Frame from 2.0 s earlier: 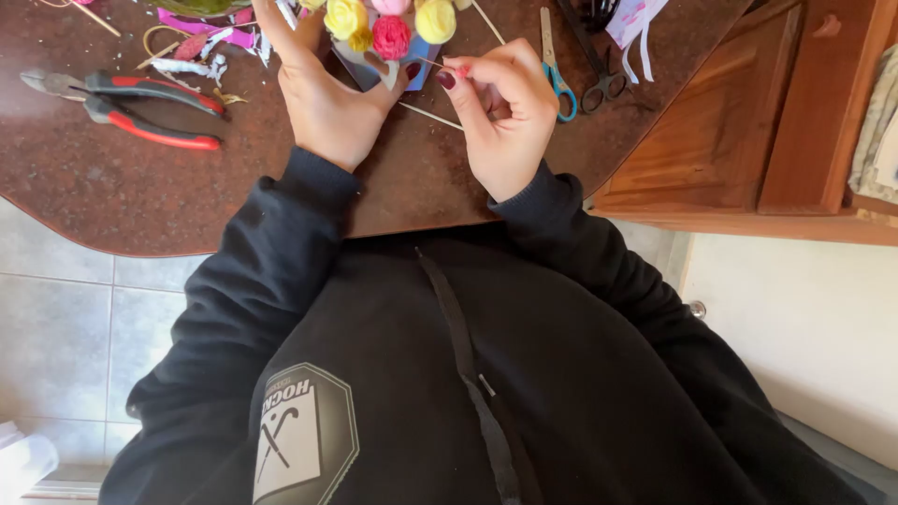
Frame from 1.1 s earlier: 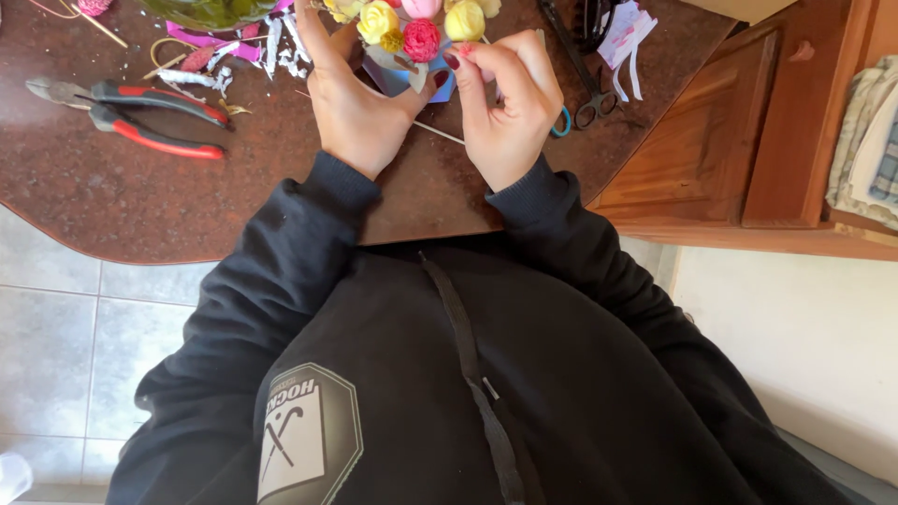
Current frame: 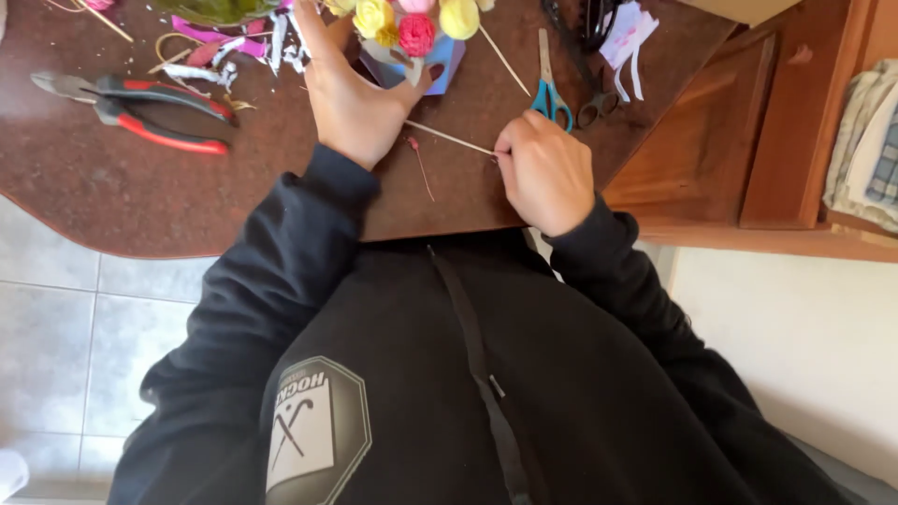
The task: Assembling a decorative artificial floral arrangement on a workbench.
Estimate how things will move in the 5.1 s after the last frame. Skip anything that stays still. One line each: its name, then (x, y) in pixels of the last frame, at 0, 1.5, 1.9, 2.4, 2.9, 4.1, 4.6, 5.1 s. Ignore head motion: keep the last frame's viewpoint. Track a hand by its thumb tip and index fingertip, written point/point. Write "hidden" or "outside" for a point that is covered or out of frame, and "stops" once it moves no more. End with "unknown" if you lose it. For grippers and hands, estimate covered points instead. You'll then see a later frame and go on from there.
flower arrangement in blue box: (415, 28) (427, 41) (430, 45) (429, 46) (436, 36) (446, 51) (441, 49) (438, 49)
wooden skewer: (460, 142) hidden hidden hidden (479, 80) (493, 120) (475, 132) (473, 134)
left hand: (428, 56)/outside (437, 103)/(309, 12) (440, 102)/(308, 14) (435, 102)/(305, 14) (443, 109)/(310, 8) (419, 113)/(327, 11) (412, 100)/(323, 3) (423, 97)/outside
right hand: (500, 153)/(508, 152) (513, 72)/(510, 74) (507, 68)/(506, 71) (475, 68)/(509, 67) (506, 82)/(514, 72) (513, 128)/(506, 120) (489, 158)/(485, 147) (486, 163)/(482, 150)

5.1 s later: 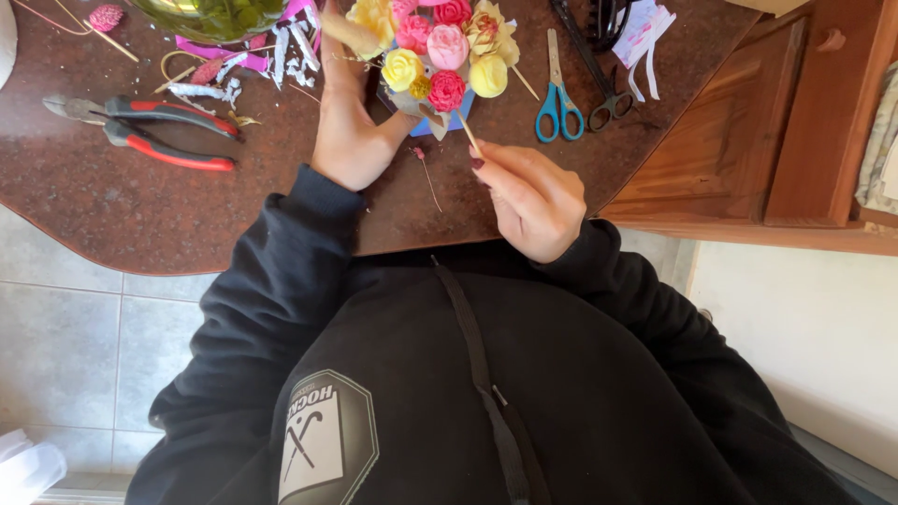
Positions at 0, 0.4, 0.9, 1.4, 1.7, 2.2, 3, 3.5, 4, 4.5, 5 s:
flower arrangement in blue box: (436, 59) (436, 59) (433, 67) (429, 63) (438, 53) (438, 53) (426, 61) (426, 54) (399, 41) (389, 49) (391, 49)
small pink bud on thin stem: (422, 161) (422, 161) (422, 161) (422, 161) (422, 161) (472, 167) (523, 121) (523, 100) (541, 115) (480, 118) (472, 114)
wooden skewer: (473, 142) (479, 134) (485, 144) (514, 130) (516, 98) stops
beige bunny tail grass stem: (348, 32) (348, 32) (348, 32) (348, 32) (348, 32) (348, 32) (348, 32) (340, 57) (278, 70) (257, 88) (258, 88)
left hand: (425, 106)/(331, 6) (429, 100)/outside (432, 101)/(345, 5) (420, 97)/outside (401, 111)/(300, 8) (465, 210)/(470, 195) (433, 136)/(341, 54) (443, 123)/(394, 55) (435, 140)/(381, 60) (425, 141)/(392, 78) (423, 141)/(386, 62)
right hand: (486, 170)/(480, 159) (496, 153)/(489, 146) (506, 164)/(499, 159) (506, 177)/(520, 151) (422, 189)/(444, 175) (472, 184)/(477, 188) (497, 127)/(505, 120) (494, 115)/(498, 120) (500, 99)/(516, 96) (457, 101)/(472, 105) (455, 105)/(466, 102)

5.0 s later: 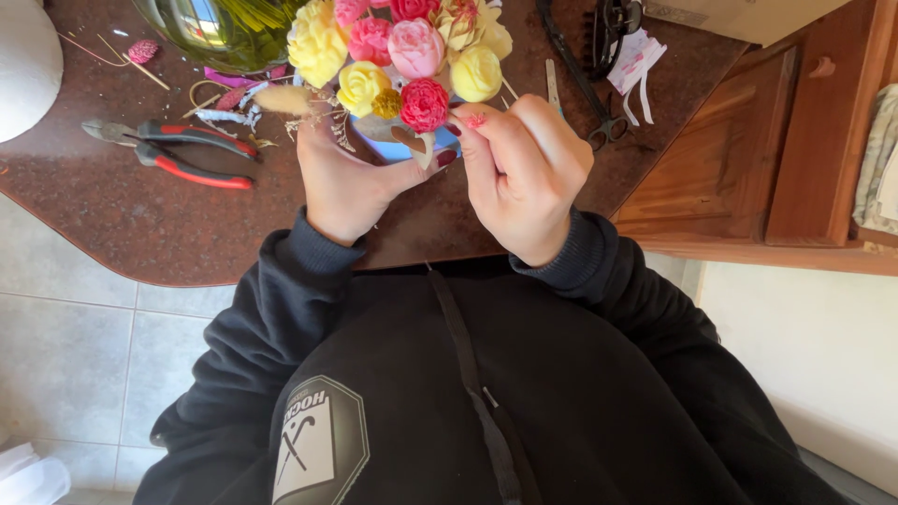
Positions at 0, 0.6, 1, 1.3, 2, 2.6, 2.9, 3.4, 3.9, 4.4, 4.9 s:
flower arrangement in blue box: (403, 67) (412, 73) (413, 73) (417, 75) (415, 72) (445, 79) (455, 75) (469, 74) (470, 75) (465, 78) (461, 81)
beige bunny tail grass stem: (283, 100) (297, 104) (299, 105) (299, 107) (298, 104) (350, 106) (373, 121) (372, 96) stops
dried branching sprig: (337, 126) (348, 130) (352, 131) (354, 132) (352, 131) (391, 134) (412, 136) (401, 155) stops
left hand: (432, 150)/(399, 78) (442, 158)/(399, 84) (439, 158)/(398, 89) (441, 153)/(403, 88) (442, 152)/(396, 84) (462, 146)/(421, 97) (460, 151)/(414, 95) (425, 197)/(373, 131) (467, 179)/(439, 127) (468, 173)/(442, 111) (459, 194)/(437, 131)
right hand: (461, 115)/(470, 112) (462, 121)/(468, 118) (465, 122)/(472, 121) (462, 127)/(468, 124) (469, 136)/(478, 124) (464, 141)/(468, 100) (479, 130)/(478, 95) (555, 127)/(556, 100) (521, 146)/(532, 130) (512, 151)/(521, 125) (520, 160)/(524, 138)

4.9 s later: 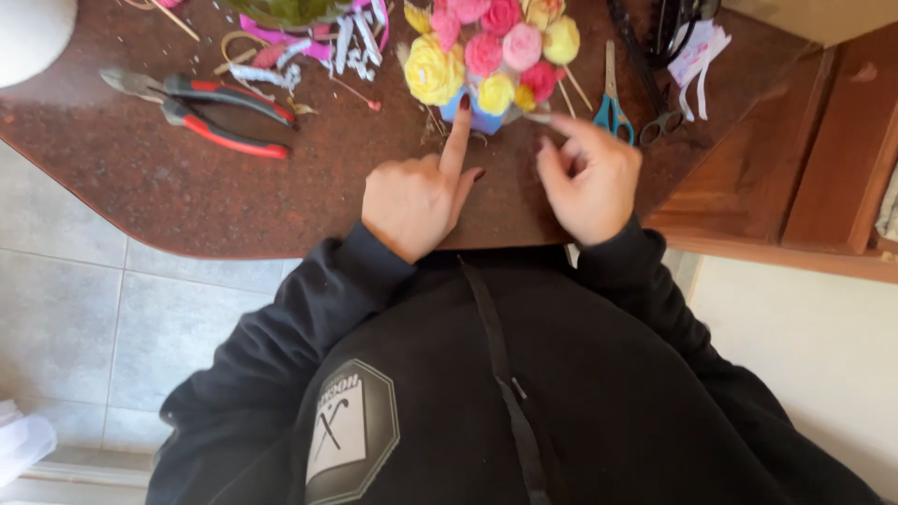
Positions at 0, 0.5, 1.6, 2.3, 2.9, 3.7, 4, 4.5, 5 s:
wooden skewer: (568, 102) (571, 120) (589, 166) (554, 150) (553, 136) (559, 132) (554, 128) (546, 122) (545, 111)
left hand: (478, 175)/(463, 107) (492, 192)/(492, 134) (457, 162)/(449, 118) (450, 163)/(376, 95) (453, 168)/(379, 88) (453, 165)/(386, 87) (454, 166)/(388, 89) stops
right hand: (544, 144)/(551, 122) (580, 134)/(591, 130) (600, 178)/(596, 169) (555, 160)/(544, 155) (566, 147)/(565, 139) (569, 131)/(561, 130) (559, 133)/(565, 124) (552, 121)/(551, 115) (545, 106)/(537, 93)

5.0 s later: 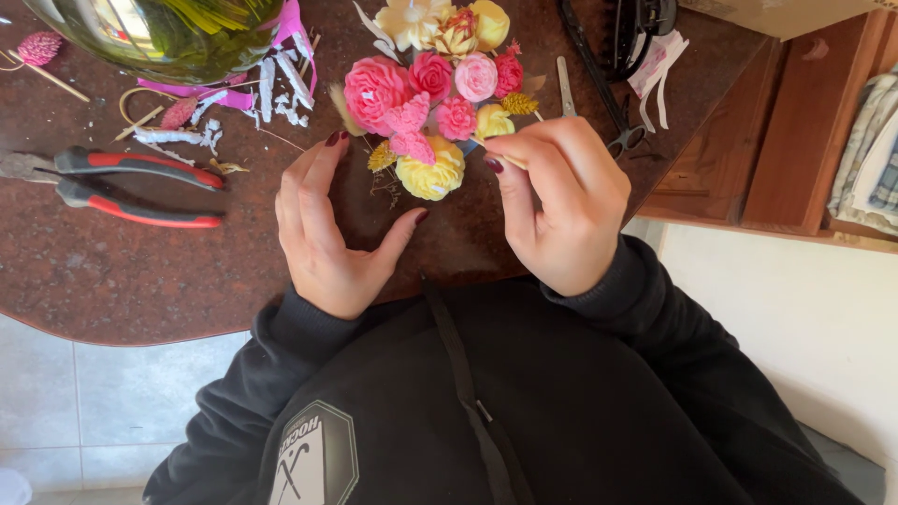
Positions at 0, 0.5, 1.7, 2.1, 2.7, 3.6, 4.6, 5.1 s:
wooden skewer: (508, 159) (499, 155) (550, 188) (514, 216) (510, 194) stops
beige bunny tail grass stem: (345, 109) (345, 109) hidden (344, 115) (255, 92) (551, 207) (499, 171) (482, 162)
left hand: (416, 209)/(337, 141) (422, 213)/(362, 134) (414, 219)/(354, 133) (363, 160)/(353, 159) (281, 139)/(279, 146) (444, 227)/(431, 219) (446, 251)/(430, 233) (442, 250)/(428, 235)
right hand: (507, 150)/(499, 141) (483, 142)/(496, 142) (556, 164)/(558, 161) (544, 214)/(540, 212) (550, 219)/(552, 213) (541, 210)/(578, 201) (505, 186)/(529, 177) (495, 175)/(513, 171)

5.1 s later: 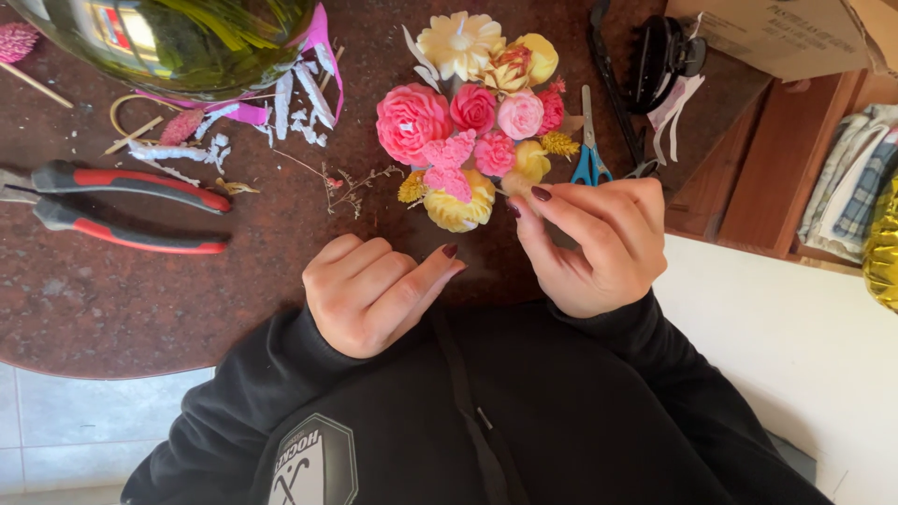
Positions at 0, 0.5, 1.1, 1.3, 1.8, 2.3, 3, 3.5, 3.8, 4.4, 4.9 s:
dried branching sprig: (358, 188) (358, 188) (358, 188) (360, 191) (405, 270) (471, 330) (566, 125) (556, 117) (550, 112) (563, 158) hidden
left hand: (451, 266)/(444, 253) (448, 270)/(438, 259) (350, 204)/(337, 193) (334, 198)/(328, 197) (359, 282)/(354, 281) (433, 318)/(440, 314) (374, 252)/(369, 248) stops
right hand: (514, 191)/(542, 194) (501, 223)/(563, 179) (561, 229)/(589, 223) (568, 227)/(592, 222) (489, 292)/(480, 259) (484, 320)/(487, 314) (558, 130)/(584, 135) (563, 150)/(600, 124) (558, 113)/(571, 118) (549, 169)/(583, 148) (548, 151)/(588, 117)

